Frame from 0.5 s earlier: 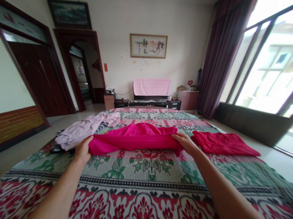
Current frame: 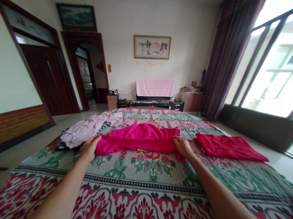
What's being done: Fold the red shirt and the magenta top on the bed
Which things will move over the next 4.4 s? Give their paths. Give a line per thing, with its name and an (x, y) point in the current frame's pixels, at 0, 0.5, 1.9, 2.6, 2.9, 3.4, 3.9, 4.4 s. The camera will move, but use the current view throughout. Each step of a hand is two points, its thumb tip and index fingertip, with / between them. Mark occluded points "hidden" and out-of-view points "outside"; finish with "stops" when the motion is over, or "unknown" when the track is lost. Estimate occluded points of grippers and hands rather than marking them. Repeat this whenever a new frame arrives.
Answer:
magenta top: (140, 139) (140, 139) (141, 138) (141, 138) (143, 139) (154, 160) (144, 93) (146, 129)
left hand: (102, 138)/(100, 136) (102, 137)/(101, 136) (102, 138)/(100, 136) (104, 142)/(104, 136) (100, 148)/(102, 143) (92, 134)/(95, 134) (97, 76)/(93, 75) (106, 134)/(109, 133)
right hand: (174, 139)/(175, 144) (174, 140)/(174, 144) (175, 139)/(173, 139) (175, 146)/(182, 149) (185, 144)/(182, 144) (211, 146)/(202, 145) unknown

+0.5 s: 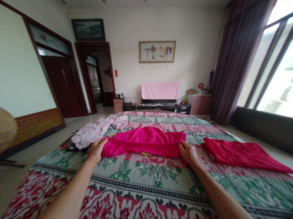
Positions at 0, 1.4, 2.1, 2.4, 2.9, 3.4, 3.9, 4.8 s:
magenta top: (145, 142) (145, 142) (145, 142) (147, 142) (158, 164) (148, 97) (150, 132) (145, 137)
left hand: (108, 139)/(107, 138) (108, 140)/(106, 138) (110, 144)/(110, 138) (106, 150)/(108, 145) (99, 136)/(102, 136) (104, 82)/(101, 81) (112, 136)/(115, 136) (101, 141)/(102, 140)
right hand: (179, 144)/(179, 149) (180, 143)/(179, 143) (181, 151)/(188, 154) (191, 148)/(188, 148) (218, 152)/(208, 151) unknown

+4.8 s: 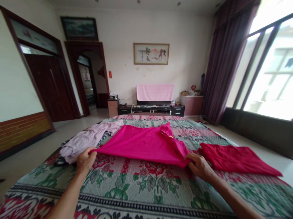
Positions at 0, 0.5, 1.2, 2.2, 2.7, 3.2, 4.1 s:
magenta top: (143, 145) (145, 147) (147, 150) (148, 151) (146, 150) (150, 151) (147, 149)
left hand: (95, 152)/(96, 150) (95, 154)/(98, 153) (107, 150)/(105, 154) unknown
right hand: (189, 162)/(186, 164) (191, 165)/(189, 168) (193, 160)/(203, 167) (194, 145)/(193, 144) (170, 137)/(171, 134) (187, 135)/(186, 134) (188, 172)/(186, 171)

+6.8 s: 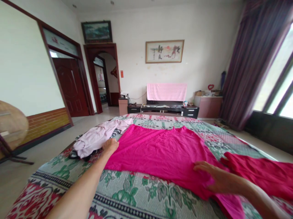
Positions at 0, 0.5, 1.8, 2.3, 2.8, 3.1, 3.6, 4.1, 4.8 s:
left hand: (118, 142)/(116, 144) (115, 147)/(116, 143) (104, 158)/(108, 157) (108, 154)/(108, 153) (100, 163)/(107, 157) (98, 161)/(104, 161) (96, 159)/(101, 161) (96, 160)/(104, 156) (198, 211)/(198, 206)
right hand: (210, 183)/(192, 168) (213, 189)/(192, 169) (206, 187)/(198, 187) (199, 173)/(194, 171) (199, 176)/(194, 174) (206, 194)/(199, 195) (209, 198)/(200, 200) (212, 188)/(205, 188) (230, 177)/(216, 167)

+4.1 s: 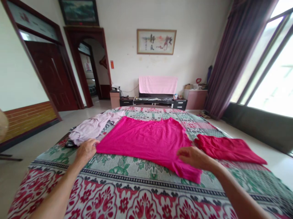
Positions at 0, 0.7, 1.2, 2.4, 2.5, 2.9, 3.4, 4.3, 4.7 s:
magenta top: (149, 140) (147, 140) (147, 139) (145, 137) stops
left hand: (93, 147)/(100, 143) (172, 173)/(173, 171) (169, 161)/(172, 163) (156, 147)/(159, 148) (154, 147)/(156, 145) (152, 150)/(154, 146) (151, 150)/(154, 149) (152, 152)/(153, 152) (154, 155)/(156, 157)
right hand: (183, 157)/(179, 159) (198, 151)/(190, 146) (200, 150)/(194, 150) (187, 137)/(183, 138) (189, 133)/(186, 133) (187, 146)/(187, 144) (202, 153)/(197, 154) (170, 142)/(167, 142) (184, 152)/(182, 153)

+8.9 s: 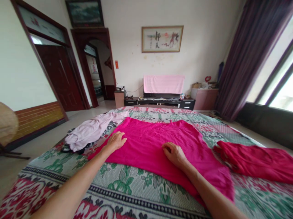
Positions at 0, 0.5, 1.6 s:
left hand: (125, 139)/(124, 134) (126, 153)/(125, 146) (128, 155)/(127, 148)
right hand: (166, 149)/(163, 149) (186, 167)/(183, 168) (186, 183)/(182, 188)

